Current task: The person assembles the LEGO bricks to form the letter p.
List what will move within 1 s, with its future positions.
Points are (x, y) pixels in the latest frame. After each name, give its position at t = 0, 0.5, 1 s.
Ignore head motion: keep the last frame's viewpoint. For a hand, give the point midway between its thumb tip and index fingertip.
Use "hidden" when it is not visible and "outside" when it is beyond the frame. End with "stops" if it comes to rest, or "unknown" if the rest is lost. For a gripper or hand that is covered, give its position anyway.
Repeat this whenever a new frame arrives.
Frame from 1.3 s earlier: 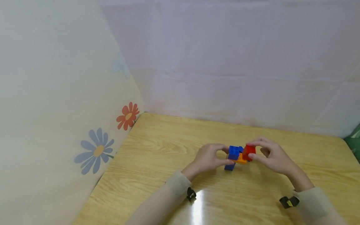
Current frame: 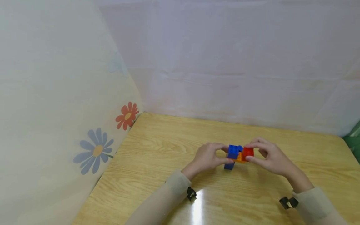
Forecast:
right hand: (233, 153) (237, 143) (238, 142)

